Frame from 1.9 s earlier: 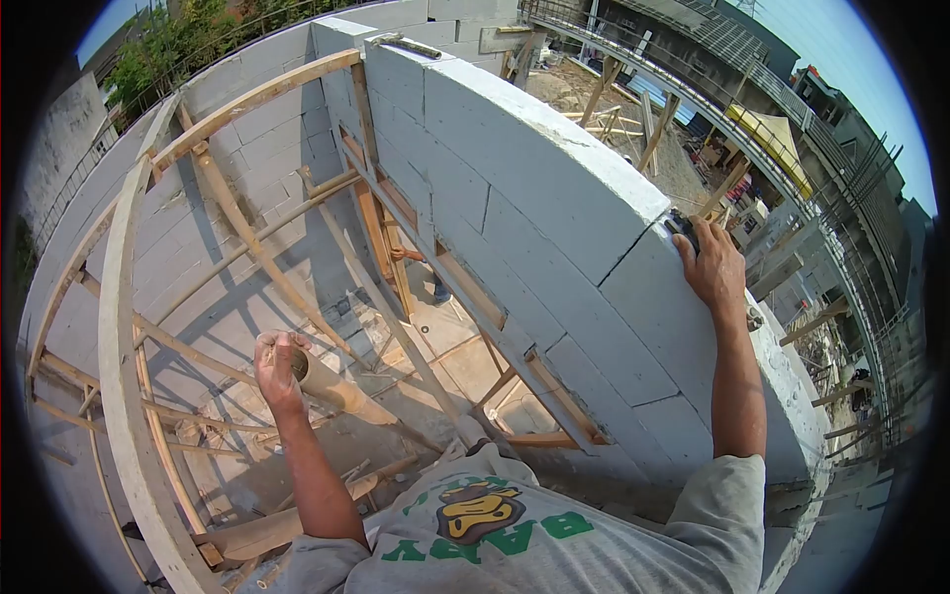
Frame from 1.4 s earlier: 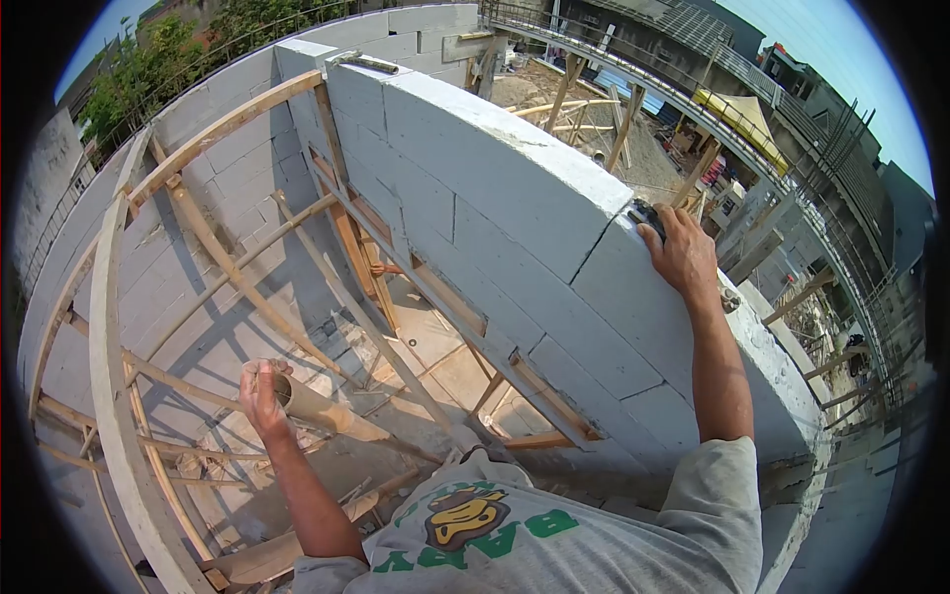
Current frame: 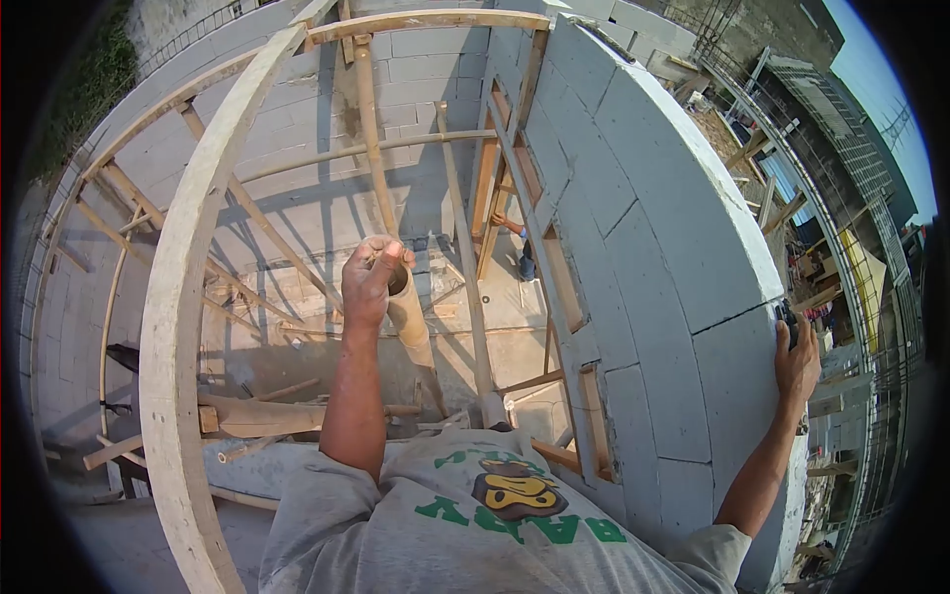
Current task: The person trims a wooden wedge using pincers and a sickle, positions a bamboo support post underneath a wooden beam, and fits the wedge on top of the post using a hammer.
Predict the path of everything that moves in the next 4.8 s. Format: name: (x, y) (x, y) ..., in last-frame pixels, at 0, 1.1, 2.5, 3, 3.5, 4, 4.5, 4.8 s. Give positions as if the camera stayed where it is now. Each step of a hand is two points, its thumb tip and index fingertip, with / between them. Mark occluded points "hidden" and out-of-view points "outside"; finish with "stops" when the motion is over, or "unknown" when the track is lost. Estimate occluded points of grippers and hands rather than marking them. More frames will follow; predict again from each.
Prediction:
thick bamboo post with a notched top: (411, 327) (397, 360) (413, 366) (435, 364) (406, 375) (425, 355) (392, 347) (415, 339)
left hand: (395, 245)/(398, 247) (368, 285)/(388, 263) (412, 291)/(429, 283) (426, 299)/(452, 294) (409, 302)/(427, 306) (428, 292)/(434, 296) (382, 291)/(386, 272) (399, 284)/(407, 276)
right hand: (785, 323)/(802, 314) (404, 302)/(411, 290) (444, 305)/(457, 304) (471, 304)/(468, 307) (413, 339)/(413, 329) (449, 315)/(440, 308) (453, 333)/(442, 309) (411, 362)/(404, 303)

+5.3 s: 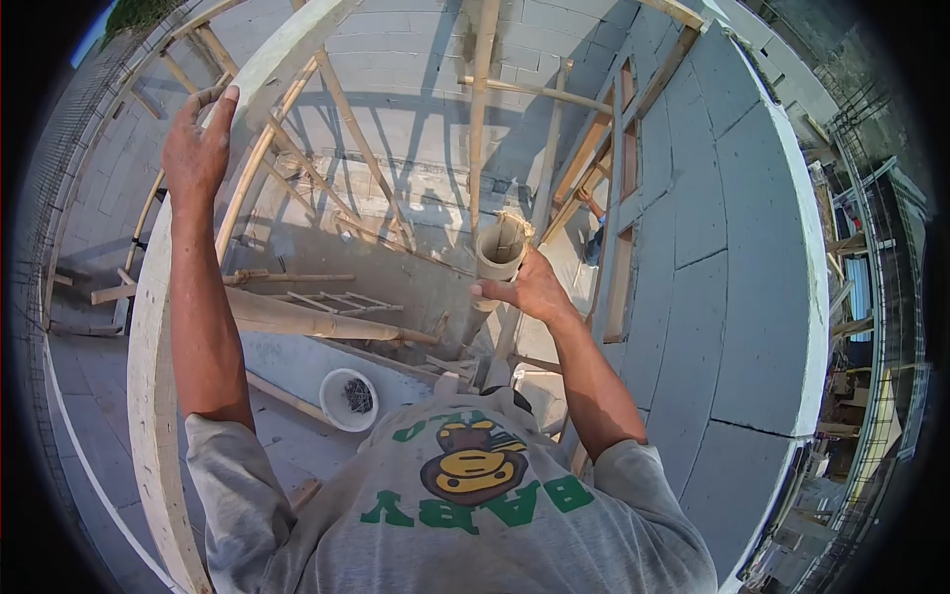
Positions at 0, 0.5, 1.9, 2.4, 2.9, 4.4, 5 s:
thick bamboo post with a notched top: (494, 275) (529, 269) hidden hidden (398, 90) (372, 92) (379, 95)
right hand: (474, 294)/(489, 235) (506, 296)/(514, 247) unknown

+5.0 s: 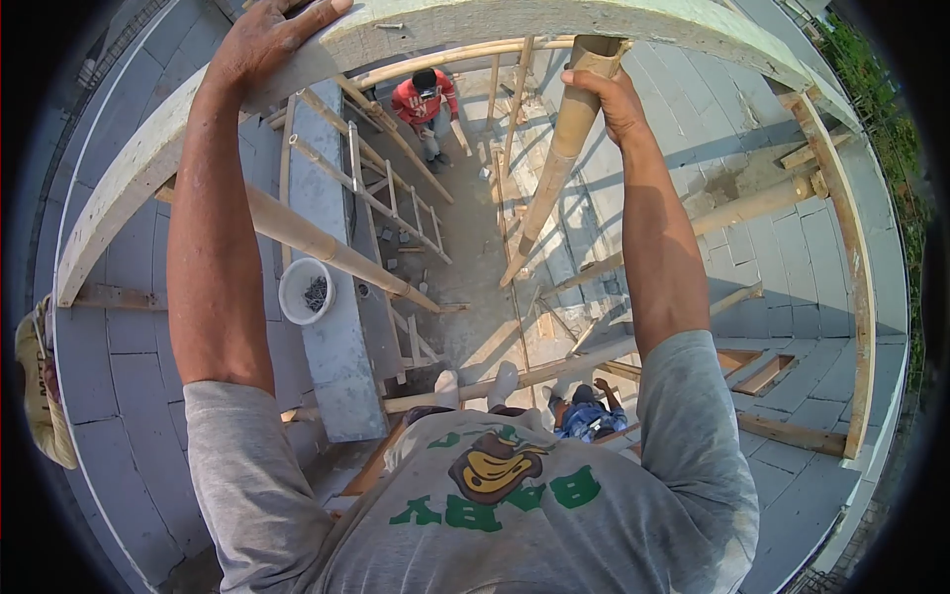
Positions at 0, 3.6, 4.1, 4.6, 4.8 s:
thick bamboo post with a notched top: (558, 163) hidden (548, 241) (501, 265) (496, 261)

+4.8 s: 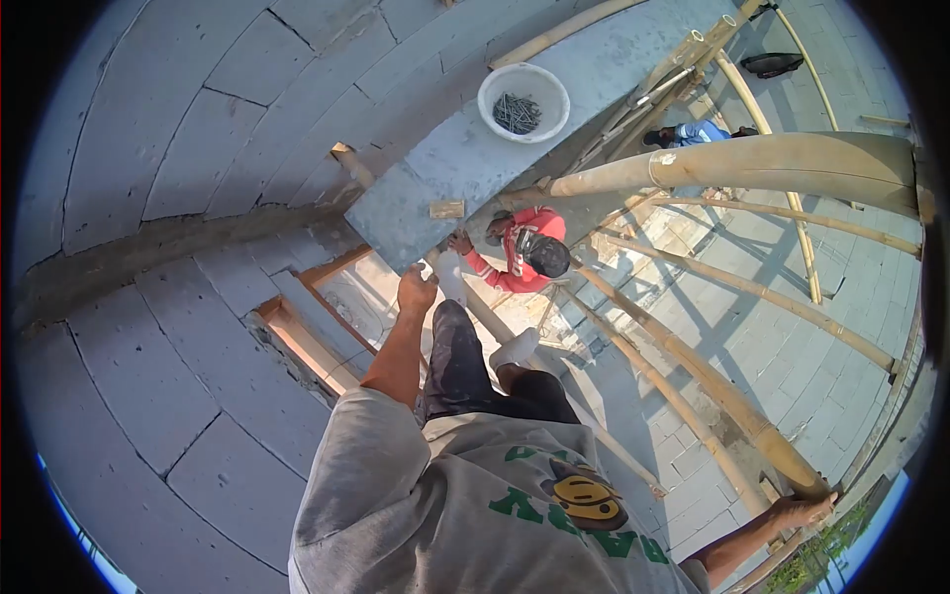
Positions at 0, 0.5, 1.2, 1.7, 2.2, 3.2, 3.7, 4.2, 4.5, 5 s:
thick bamboo post with a notched top: (712, 383) (660, 333) (634, 321) (729, 358) (763, 447) (810, 413) (789, 423) (763, 434) (758, 460) (714, 518)
small wooden wedge block with a nail: (447, 209) (447, 209) (459, 214) (433, 199) (507, 195) (706, 241) (687, 261) (665, 325) (661, 317) (654, 327)
left hand: (436, 276)/(420, 266) (467, 225)/(437, 211) (460, 227)/(447, 211) (444, 211)/(427, 193) (522, 221)/(503, 191) (735, 232)/(714, 256) (716, 258)/(697, 278) (693, 327)/(670, 334) (688, 320)/(667, 326) (680, 333)/(660, 334)
right hand: (833, 497)/(832, 485) (840, 482)/(840, 474) (827, 514)/(823, 505) (831, 500)/(823, 494) (825, 501)/(816, 495) (857, 455)/(842, 460) (851, 453)/(829, 463) (838, 472)/(811, 500) (818, 496)/(789, 519) (746, 561)/(720, 565)

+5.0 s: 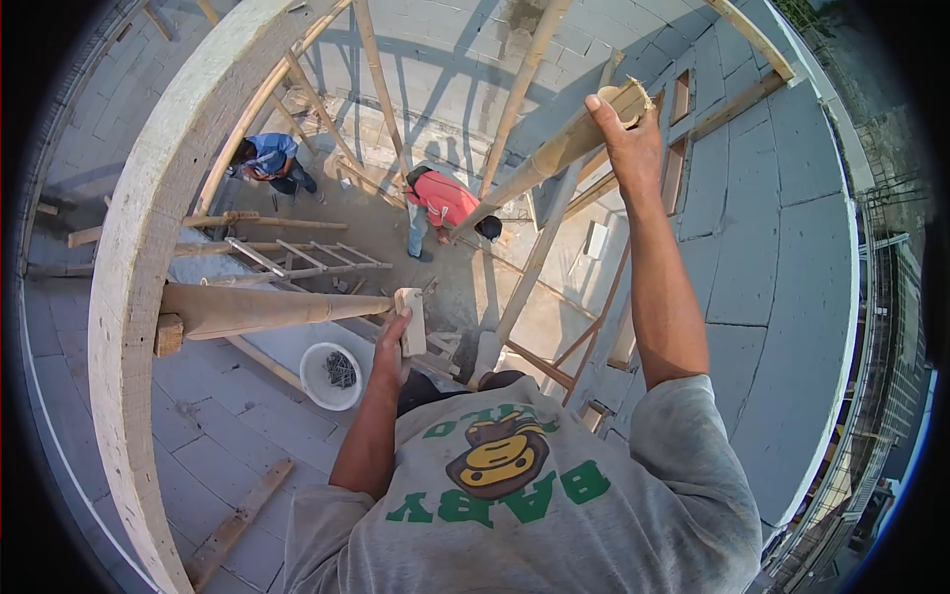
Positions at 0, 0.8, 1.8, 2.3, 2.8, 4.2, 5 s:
thick bamboo post with a notched top: (552, 157) (264, 333) stops
small wooden wedge block with a nail: (411, 322) (445, 324) (426, 320) (379, 361) (371, 384) (366, 424) (365, 422)
claw hammer with a black grip: hidden (837, 144) (839, 143) (553, 282) (480, 342) (450, 375) (451, 381)
left hand: (402, 310)/(415, 307) (445, 315)/(444, 302) (419, 309)/(414, 288) (382, 355)/(359, 326) (373, 378)/(353, 347) (361, 417)/(349, 402) (383, 425)/(329, 394)
right hand: (584, 99)/(615, 98) (844, 167)/(859, 173) (832, 148)/(826, 145) (538, 302)/(542, 285) (470, 363)/(463, 340) (455, 378)/(448, 368) (462, 390)/(462, 373)

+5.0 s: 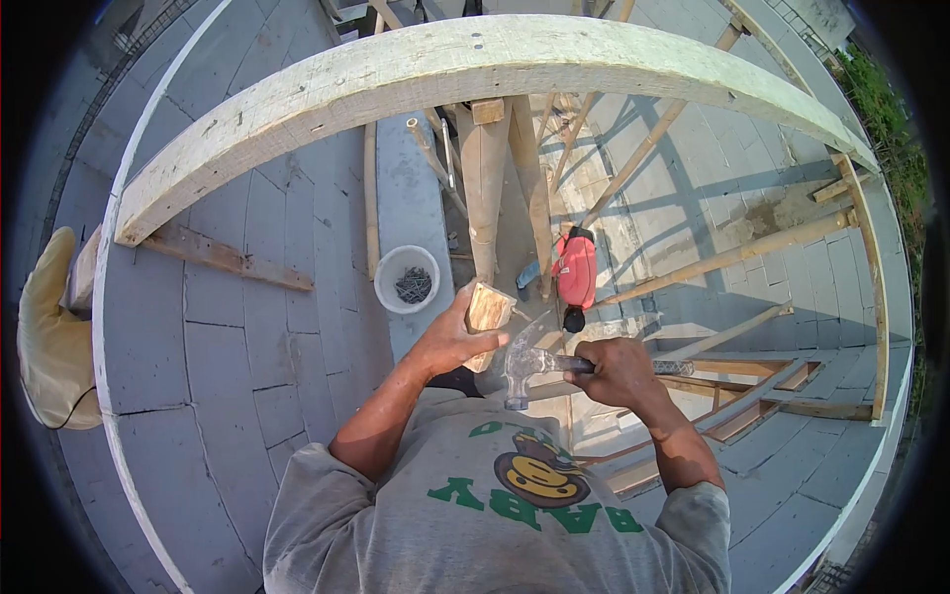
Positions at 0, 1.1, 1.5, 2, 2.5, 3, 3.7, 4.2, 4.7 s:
small wooden wedge block with a nail: (485, 324) (438, 154) outside (487, 23) (484, 30) (466, 36) outside outside outside
claw hammer with a black grip: (579, 364) (546, 163) (531, 41) (660, 80) outside (812, 2) (585, 110) (702, 69) (836, 50)
left hand: (504, 338)/(479, 280) (425, 205)/(429, 107) outside outside outside outside outside outside outside
right hand: (573, 377)/(584, 367) (512, 121)/(524, 153) outside/(517, 16) (628, 78)/(659, 102) outside outside/(782, 6) (597, 103)/(649, 88) (624, 74)/(672, 75) unknown

